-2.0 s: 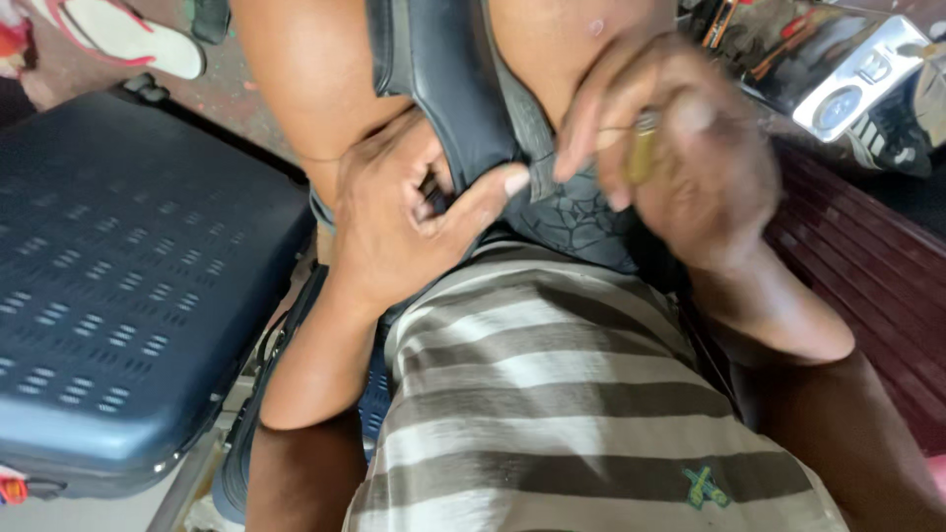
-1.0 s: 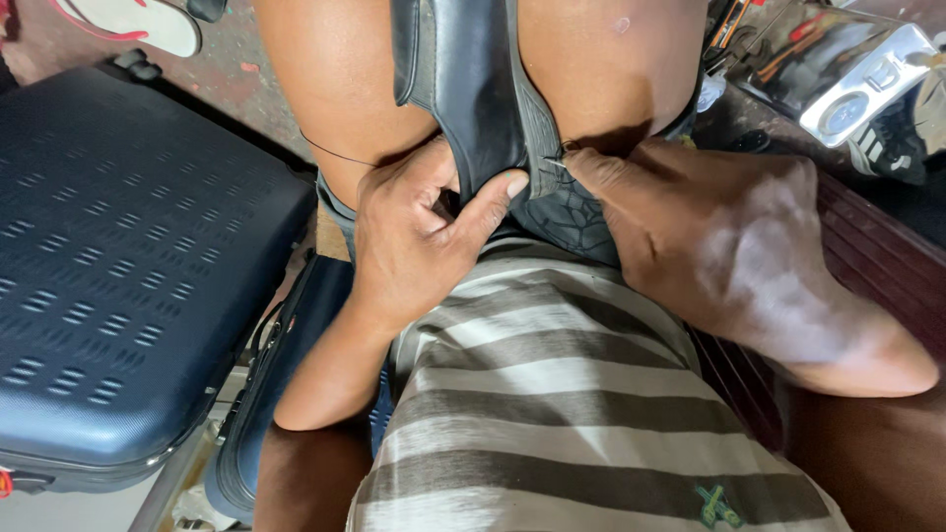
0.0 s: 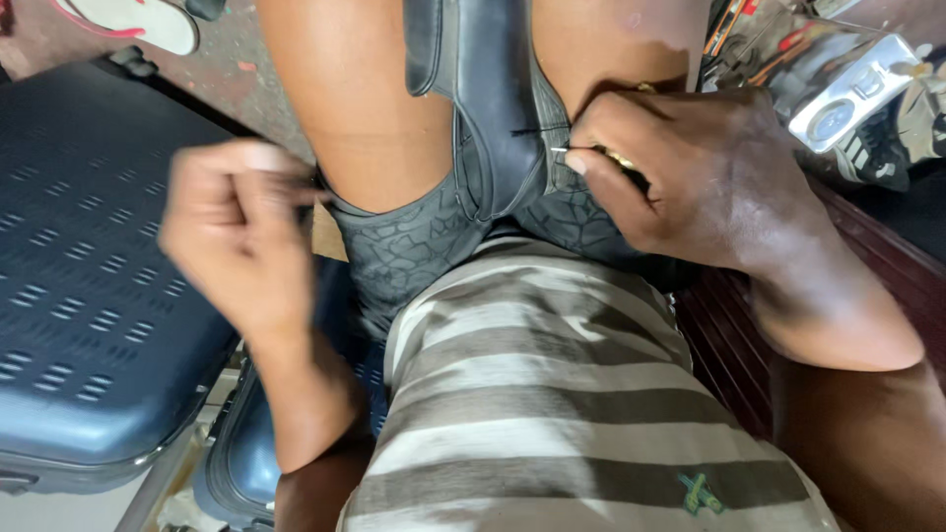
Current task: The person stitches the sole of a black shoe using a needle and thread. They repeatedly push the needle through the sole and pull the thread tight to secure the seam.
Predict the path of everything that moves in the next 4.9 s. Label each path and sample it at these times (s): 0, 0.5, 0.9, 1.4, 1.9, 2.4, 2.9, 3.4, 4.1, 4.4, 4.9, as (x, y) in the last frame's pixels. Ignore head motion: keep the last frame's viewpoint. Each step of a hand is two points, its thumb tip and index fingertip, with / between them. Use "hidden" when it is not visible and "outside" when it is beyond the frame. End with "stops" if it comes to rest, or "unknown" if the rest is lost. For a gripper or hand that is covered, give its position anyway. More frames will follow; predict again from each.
black leather shoe: (491, 86) (496, 82) (519, 63) outside outside (469, 52) (386, 19) (437, 24) (436, 17) (433, 20) (437, 26)
brass-handled stitching awl: (609, 157) (632, 144) (651, 134) (676, 142) (660, 142) (652, 148) (607, 145) (591, 199) (534, 170) (679, 60) (616, 113)
black thread: (399, 136) (334, 139) (306, 145) (381, 134) (440, 120) (359, 177) (506, 117) (544, 113) (362, 117) (565, 68) (594, 70)
left hand: (275, 150)/(288, 159) (411, 176)/(396, 173) (411, 202)/(400, 199) (523, 167)/(533, 146) (574, 182)/(578, 163) (486, 196)/(480, 187) (508, 195)/(492, 162) (451, 162)/(442, 97) (526, 201)/(496, 58) (542, 211)/(476, 44) (531, 202)/(476, 76)
right hand: (569, 154)/(591, 148) (593, 143)/(611, 143) (613, 142)/(631, 143) (621, 153)/(624, 131) (669, 145)/(677, 141) (631, 179)/(698, 131) (557, 165)/(645, 152) (553, 209)/(566, 186) (501, 180)/(538, 167) (604, 69)/(625, 62) (601, 148)/(590, 116)

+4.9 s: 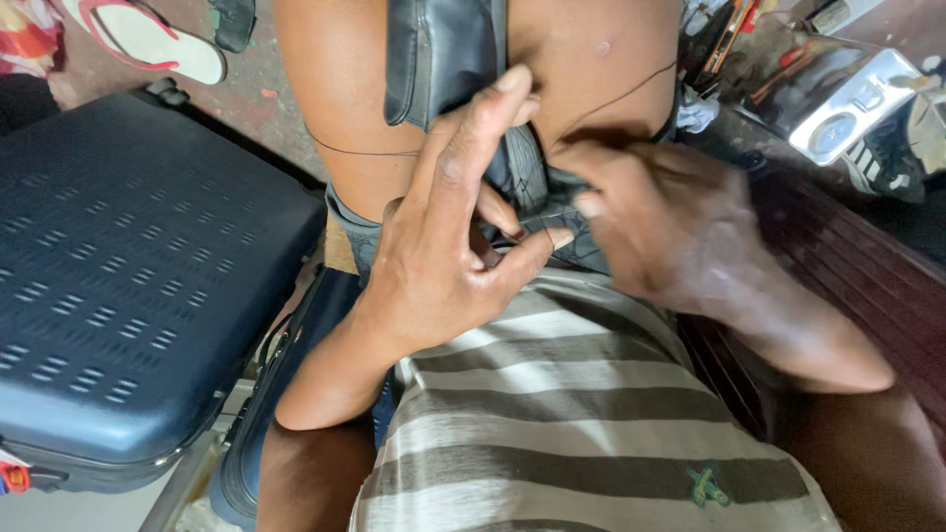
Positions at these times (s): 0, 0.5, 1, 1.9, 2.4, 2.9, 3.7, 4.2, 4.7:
black leather shoe: (455, 66) (479, 91) (476, 93) (478, 104) (478, 104) (474, 97) stops
brass-handled stitching awl: (626, 145) (578, 184) (583, 168) (634, 175) (610, 163) (588, 170) (562, 178) (552, 169) (596, 143)
black thread: (606, 106) (630, 95) (400, 168) (356, 166) (579, 70) (599, 160) (635, 113) (632, 113) (646, 109)
left hand: (544, 230)/(492, 113) (463, 182)/(437, 193) (332, 175)/(309, 181) (471, 195)/(468, 181) (491, 202)/(488, 197) (520, 203)/(465, 190) (511, 182)/(491, 169) (513, 184)/(486, 176) (513, 181)/(472, 195)
right hand: (612, 177)/(600, 147) (510, 228)/(548, 135) (513, 199)/(545, 121) (597, 197)/(615, 173) (571, 176)/(593, 187) (743, 108)/(702, 141) (592, 190)/(568, 163) (601, 194)/(565, 162) (578, 195)/(578, 155)

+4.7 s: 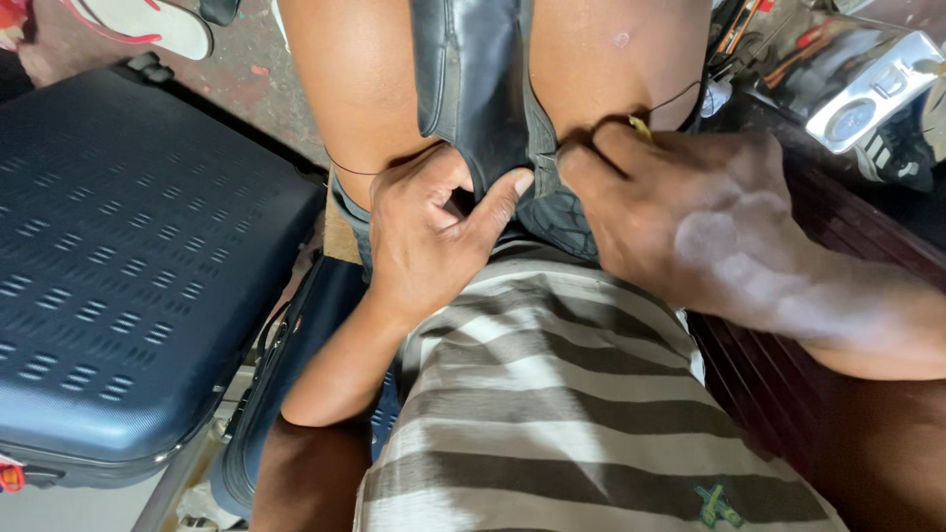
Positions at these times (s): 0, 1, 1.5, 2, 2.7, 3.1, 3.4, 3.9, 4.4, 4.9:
black leather shoe: (482, 86) (469, 93) (490, 96) (515, 83) (469, 67) (485, 82) (480, 83) (463, 80) (459, 78) (462, 70)
brass-handled stitching awl: (613, 137) (594, 131) (601, 174) (630, 152) (560, 152) (583, 153) (618, 148) (668, 175) (612, 191) (695, 226)
black thread: (668, 100) (491, 143) (415, 161) (466, 207) (327, 181) (342, 171) (354, 169) (597, 131) (543, 189) (560, 206)
left hand: (524, 177)/(481, 192) (509, 178)/(480, 198) (349, 182)/(358, 190) (437, 229)/(410, 217) (483, 171)/(488, 140) (496, 171)/(481, 174) (497, 181)/(483, 183) (531, 217)/(509, 192) (520, 195)/(519, 169) (512, 221)/(538, 134)
right hand: (593, 192)/(594, 149) (568, 178)/(582, 162) (571, 164)/(589, 158) (602, 152)/(615, 156) (579, 164)/(572, 145) (579, 167)/(595, 168) (586, 168)/(657, 143) (610, 187)/(694, 177) (555, 241)/(575, 169) (632, 251)/(645, 245)

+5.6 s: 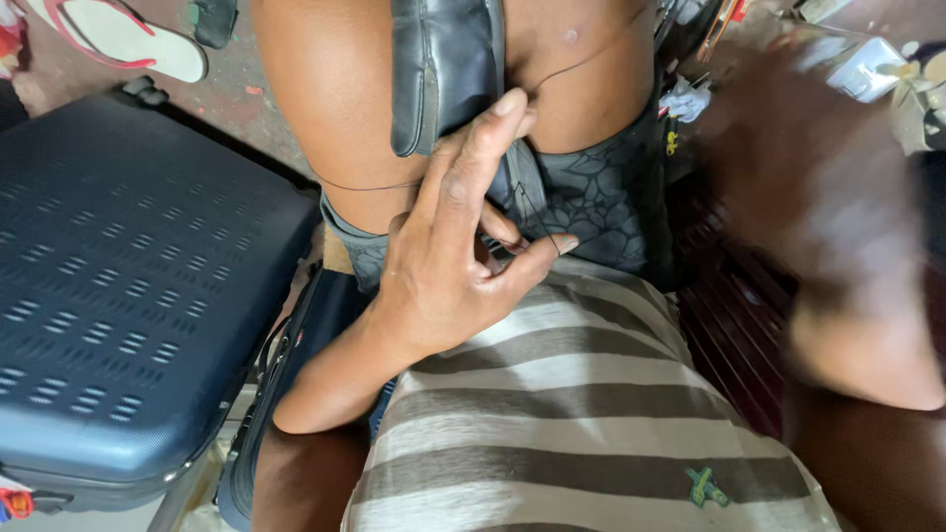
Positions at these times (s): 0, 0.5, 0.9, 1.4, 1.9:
black leather shoe: (452, 77) (463, 108) (456, 90) (456, 86) (475, 85)
brass-handled stitching awl: (645, 204) (615, 189) (551, 180) (564, 166) (639, 181)
black thread: (569, 68) (563, 68) (380, 182) (407, 130) (341, 166)
left hand: (565, 246)/(502, 103) (443, 202)/(437, 186) (275, 168)/(240, 236) (339, 158)/(317, 159) (480, 202)/(467, 194)
right hand: (663, 169)/(661, 136) (553, 240)/(579, 140) (485, 216)/(518, 134) (488, 215)/(523, 116) (599, 240)/(608, 86)

